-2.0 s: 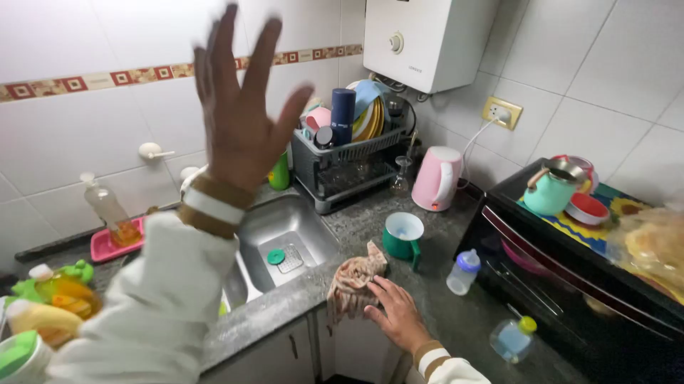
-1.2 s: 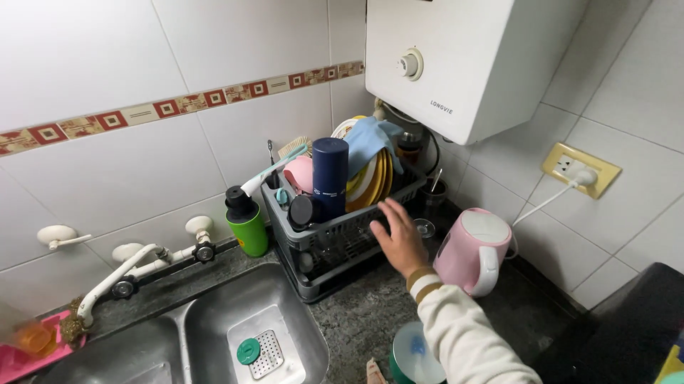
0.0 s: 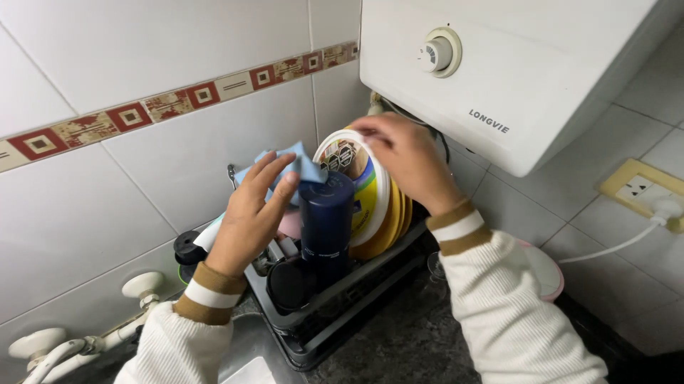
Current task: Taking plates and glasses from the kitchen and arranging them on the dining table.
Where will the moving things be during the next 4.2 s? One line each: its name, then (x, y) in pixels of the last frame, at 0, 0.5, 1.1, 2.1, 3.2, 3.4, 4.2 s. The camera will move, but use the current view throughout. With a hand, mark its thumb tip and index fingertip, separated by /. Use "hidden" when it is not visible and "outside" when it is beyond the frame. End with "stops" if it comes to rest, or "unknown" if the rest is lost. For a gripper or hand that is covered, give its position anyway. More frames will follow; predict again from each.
light blue cloth: (286, 169) (283, 183) (283, 183) (283, 183) (283, 183) (283, 183) hidden
yellow plate: (383, 222) (392, 172) (394, 181) (466, 209) outside outside hidden
yellow plate: (399, 219) (400, 172) (409, 174) (536, 140) hidden hidden hidden
yellow plate: (407, 217) (406, 173) (418, 172) (554, 150) hidden hidden hidden
white printed plastic lid: (355, 181) (352, 163) (345, 165) (360, 189) (360, 189) (360, 189) hidden
left hand: (292, 176)/(283, 147) (406, 207)/(408, 182) (390, 220)/(385, 197) (414, 275)/(407, 253) outside outside unknown
right hand: (364, 146)/(353, 132) (410, 199)/(411, 176) (401, 194)/(417, 175) (522, 206)/(554, 189) outside outside unknown

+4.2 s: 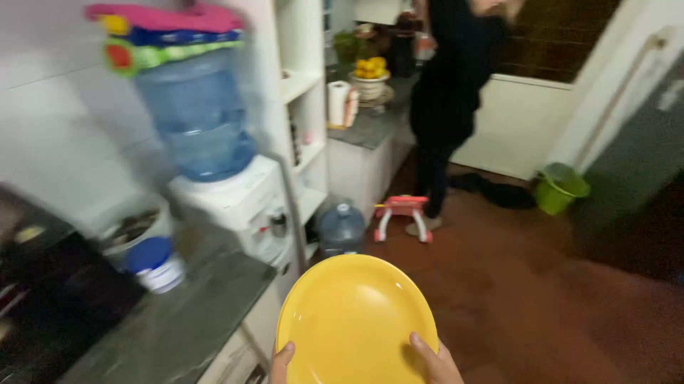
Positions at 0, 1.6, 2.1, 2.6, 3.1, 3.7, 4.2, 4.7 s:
yellow plate: (356, 323) outside outside outside outside hidden hidden hidden
left hand: (288, 340)/(293, 323) outside unknown
right hand: (413, 336)/(404, 320) outside outside outside outside unknown

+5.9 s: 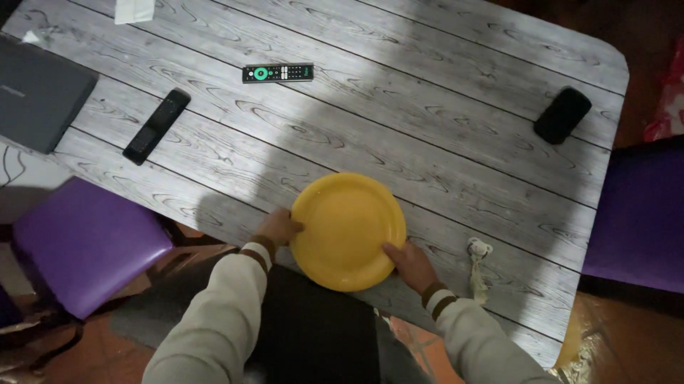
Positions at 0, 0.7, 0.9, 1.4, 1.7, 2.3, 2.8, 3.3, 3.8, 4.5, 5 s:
yellow plate: (347, 230) (410, 231) (472, 210) (528, 205) (522, 198) (541, 192) (541, 192) hidden hidden hidden hidden
yellow plate: hidden (320, 233) (321, 233) (308, 234) (305, 228) (303, 201) (235, 186) (241, 183) (186, 168) (172, 154) (172, 154)
plain black remote: (157, 126) (157, 126) (157, 126) (157, 126) (157, 126) (157, 126) (157, 126) (162, 125) (75, 126) (198, 170) hidden
left hand: (302, 228)/(293, 224) (296, 229)/(289, 222) (292, 229)/(285, 223) (278, 233)/(279, 224) (277, 218)/(266, 218) (230, 200)/(231, 188) (103, 204)/(114, 204) (139, 149)/(115, 118) (61, 149)/(42, 128) (137, 200)/(134, 156) outside
right hand: (385, 247)/(384, 252) (469, 244)/(455, 248) (519, 244)/(504, 245) (566, 241)/(552, 239) (556, 239)/(541, 270) (396, 261)/(398, 257) (237, 216)/(236, 207) (228, 194)/(235, 191) (173, 170)/(175, 174) (215, 157)/(217, 166) unknown

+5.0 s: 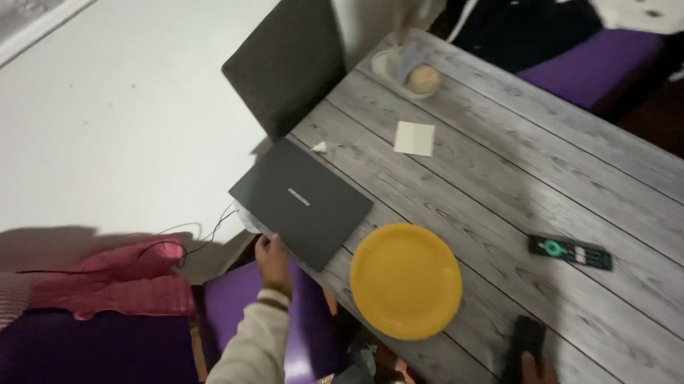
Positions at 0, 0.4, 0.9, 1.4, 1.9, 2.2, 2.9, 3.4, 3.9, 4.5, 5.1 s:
plain black remote: hidden hidden hidden hidden hidden hidden hidden hidden (522, 324) (532, 347) (611, 292)
dark gray laptop: (300, 201) (298, 201) (305, 208) (304, 185) (333, 163) (335, 149) (333, 137) (334, 133) (323, 132) (319, 127) (319, 127)
small white plug with thin cord: (321, 147) (321, 147) (322, 147) (427, 173) (450, 180) (449, 179) (450, 172) (407, 126) (398, 120) stops
left hand: (276, 235)/(271, 232) (261, 213)/(270, 216) (281, 231)/(271, 231) (267, 173)/(269, 176) (311, 124)/(305, 122) (322, 103)/(318, 101) (358, 155)/(364, 134) (347, 165)/(359, 142) (354, 169)/(357, 149) (453, 332)/(474, 304) (550, 300)/(559, 267)

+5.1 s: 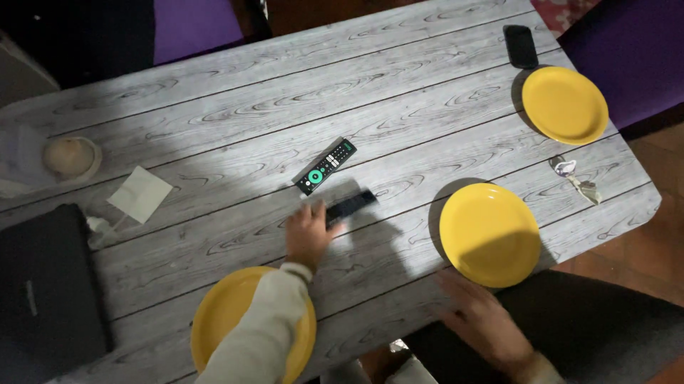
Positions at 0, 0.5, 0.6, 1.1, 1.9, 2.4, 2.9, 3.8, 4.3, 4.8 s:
plain black remote: (344, 208) (335, 161) (319, 160) (202, 205) (340, 336) hidden hidden hidden hidden hidden
black remote with green button ring: (326, 166) (328, 157) (310, 149) (185, 202) (329, 331) hidden hidden hidden hidden hidden
left hand: (342, 229)/(324, 202) (324, 186)/(309, 169) (305, 188)/(289, 170) (215, 236)/(179, 224) outside/(611, 329) outside outside outside outside outside
right hand: (444, 314)/(444, 280) (516, 322)/(518, 313) (513, 317)/(513, 307) (463, 279)/(459, 254) (655, 373)/(670, 341) outside outside outside outside outside

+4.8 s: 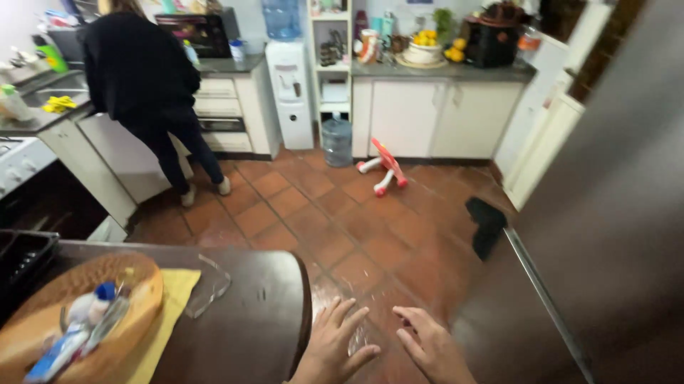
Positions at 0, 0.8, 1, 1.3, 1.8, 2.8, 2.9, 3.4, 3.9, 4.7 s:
left hand: (375, 352)/(363, 310) (323, 168)/(311, 155) (303, 152)/(290, 141) (266, 134)/(252, 129) (208, 110)/(194, 109) (93, 99)/(77, 99) (82, 98)/(67, 99) (55, 88)/(43, 91) (42, 81)/(30, 81) (39, 86)/(32, 85)
right hand: (402, 333)/(399, 311) (329, 152)/(324, 143) (306, 136)/(300, 127) (266, 124)/(259, 119) (207, 100)/(199, 97) (81, 83)/(72, 80) (71, 84)/(61, 81) (43, 77)/(36, 74) (38, 73)/(32, 70) (35, 74)/(32, 72)

